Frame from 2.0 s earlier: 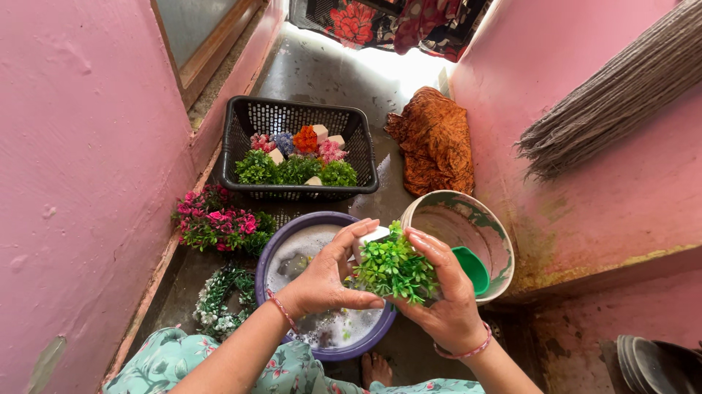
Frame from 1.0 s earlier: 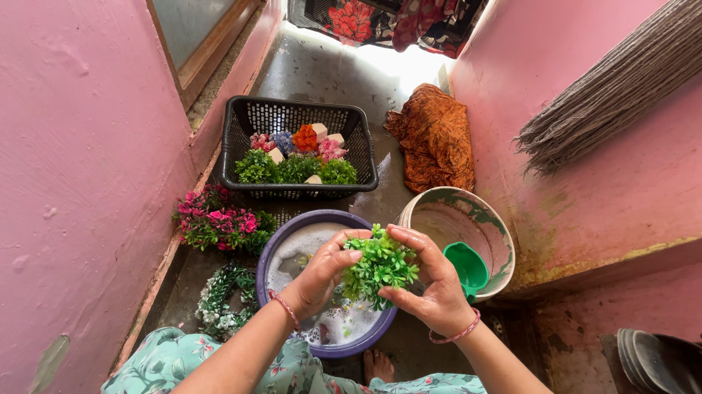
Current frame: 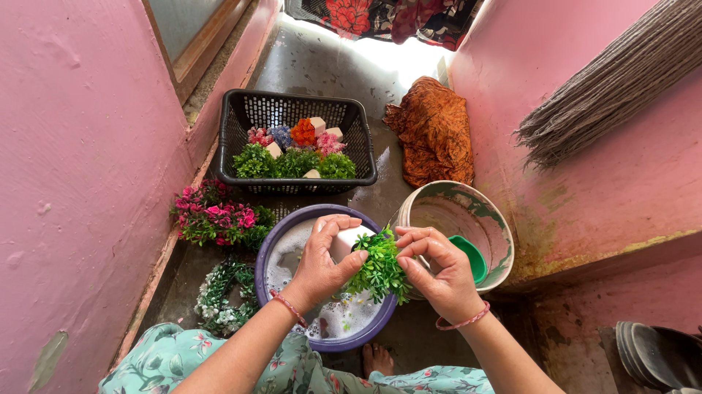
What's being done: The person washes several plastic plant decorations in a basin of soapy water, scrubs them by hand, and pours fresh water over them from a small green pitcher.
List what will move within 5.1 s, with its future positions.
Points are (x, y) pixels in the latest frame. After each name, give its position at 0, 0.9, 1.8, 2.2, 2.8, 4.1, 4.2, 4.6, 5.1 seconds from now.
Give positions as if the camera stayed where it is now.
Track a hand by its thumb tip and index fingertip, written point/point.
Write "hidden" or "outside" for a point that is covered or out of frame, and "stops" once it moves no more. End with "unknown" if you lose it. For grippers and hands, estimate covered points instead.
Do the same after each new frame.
green plastic plant in white pot: (373, 260) (363, 248) (349, 234) (350, 232) (346, 235) (342, 204) (342, 203) (343, 204) (356, 218)
small green plastic pitcher: (464, 259) (464, 259) (464, 259) (464, 259) (461, 257) (470, 261) (473, 265) (471, 269) (538, 191)
left hand: (365, 257)/(356, 225) (339, 228)/(348, 219) (317, 213)/(353, 213) (312, 212)/(351, 215) (304, 211)/(359, 218) (296, 188)/(350, 194) (310, 197)/(347, 197) (328, 208)/(335, 204) (341, 217)/(357, 217)
right hand: (401, 263)/(402, 262) (429, 257)/(444, 265) (428, 289)/(443, 285) (417, 298)/(409, 251) (442, 262)/(443, 245) (441, 271)/(450, 266) (452, 274)/(464, 267) (467, 272)/(473, 264) (541, 222)/(545, 201)

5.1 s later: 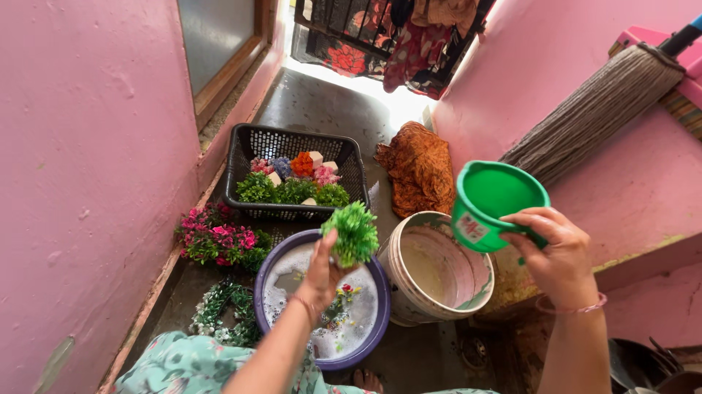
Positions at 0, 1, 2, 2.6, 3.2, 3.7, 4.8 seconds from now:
green plastic plant in white pot: (350, 235) (364, 268) (366, 271) (366, 272) (366, 272) (366, 274) (356, 262)
small green plastic pitcher: (496, 205) (433, 230) (430, 232) (429, 234) (429, 234) (425, 234) (411, 242)
left hand: (337, 232)/(350, 235) (356, 272)/(349, 264) (357, 272)/(354, 263) (358, 272)/(355, 264) (357, 272)/(355, 264) (357, 272)/(355, 267) (339, 261)/(355, 258)
right hand: (505, 237)/(507, 220) (445, 267)/(438, 260) (443, 269)/(435, 263) (443, 272)/(434, 266) (443, 272)/(435, 266) (439, 273)/(430, 267) (431, 281)/(419, 275)

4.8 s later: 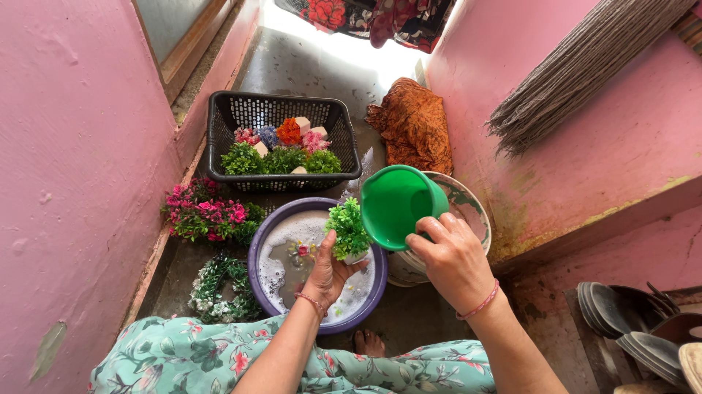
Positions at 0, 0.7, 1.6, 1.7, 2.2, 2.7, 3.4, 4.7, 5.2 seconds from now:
green plastic plant in white pot: (349, 232) (355, 242) (368, 256) (368, 256) (363, 248) (361, 246) (347, 238) (371, 263) (356, 245)
left hand: (330, 232)/(348, 227) (342, 236)/(363, 235) (365, 264)/(358, 236) (364, 264)/(357, 236) (354, 255)/(346, 231) (349, 250)/(347, 236) (317, 236)/(354, 233) (359, 254)/(369, 245) (347, 244)/(350, 241)

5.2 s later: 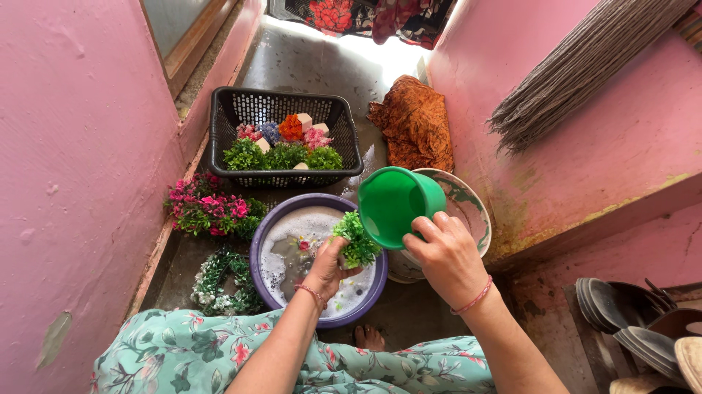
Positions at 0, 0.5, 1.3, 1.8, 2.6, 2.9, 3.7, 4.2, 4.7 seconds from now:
green plastic plant in white pot: (355, 241) (350, 220) (366, 244) (360, 233) (360, 237) (359, 239) (360, 244) stops
small green plastic pitcher: (399, 208) (434, 195) (436, 240) stops
left hand: (347, 239)/(350, 237) (346, 235)/(339, 218) (341, 259)/(339, 221) (339, 248)/(330, 215) (346, 254)/(338, 221) (348, 254)/(339, 219) (349, 260)/(342, 224) (349, 260)/(341, 225) (346, 254)/(337, 220)
right hand: (417, 247)/(409, 240) (441, 213)/(443, 204) (437, 248)/(442, 244) (413, 209)/(411, 193) (385, 234)/(379, 223) (379, 236)/(377, 228) (372, 247)/(372, 238) (382, 241)/(383, 238) (400, 241)/(402, 240)

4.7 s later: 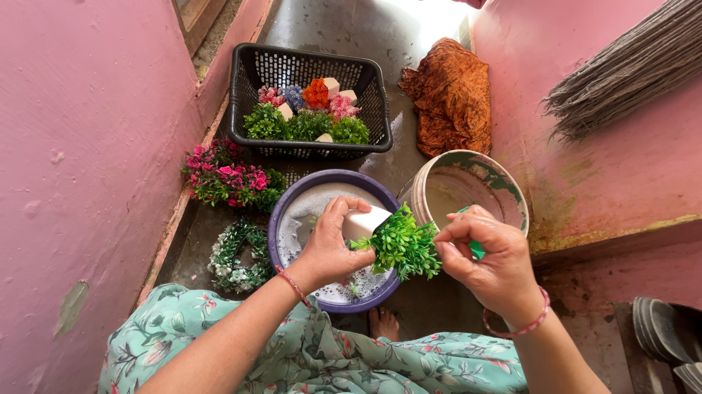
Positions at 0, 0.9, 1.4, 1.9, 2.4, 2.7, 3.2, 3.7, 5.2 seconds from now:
green plastic plant in white pot: (395, 239) (390, 228) (392, 229) (392, 227) (394, 227) (381, 225) (380, 220) (384, 226) (397, 263)
left hand: (372, 250)/(364, 209) (367, 240)/(355, 204) (367, 241)/(355, 205) (368, 240)/(356, 203) (372, 240)/(356, 204) (378, 238)/(359, 203) (370, 239)/(355, 201) (376, 239)/(356, 203) (390, 263)/(379, 240)
right hand: (439, 246)/(443, 246) (607, 299)/(604, 296) (497, 316)/(504, 297) (474, 335)/(487, 304) (509, 274)/(519, 240) (383, 262)/(376, 242) (381, 245)/(381, 240) (387, 252)/(389, 246) (413, 244)/(414, 238)

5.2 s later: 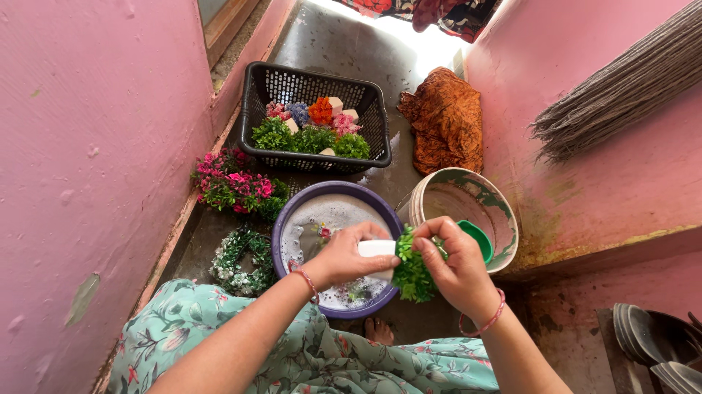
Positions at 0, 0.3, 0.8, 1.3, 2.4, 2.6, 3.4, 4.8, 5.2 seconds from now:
green plastic plant in white pot: (403, 263) (401, 273) (392, 252) (390, 245) (394, 234) (395, 233) (399, 239) stops
left hand: (396, 263)/(385, 243) (391, 266)/(390, 251) (378, 255)/(376, 241) (384, 256)/(374, 237) (380, 238)/(377, 226) (380, 236)/(379, 225) (384, 245)/(377, 230) stops
right hand: (419, 244)/(419, 238) (404, 247)/(405, 245) (421, 247)/(422, 243) (420, 249)/(424, 244) (512, 325)/(514, 325) (498, 349)/(502, 354) (503, 271)/(503, 250) (533, 288)/(533, 288) (568, 308)/(562, 306)

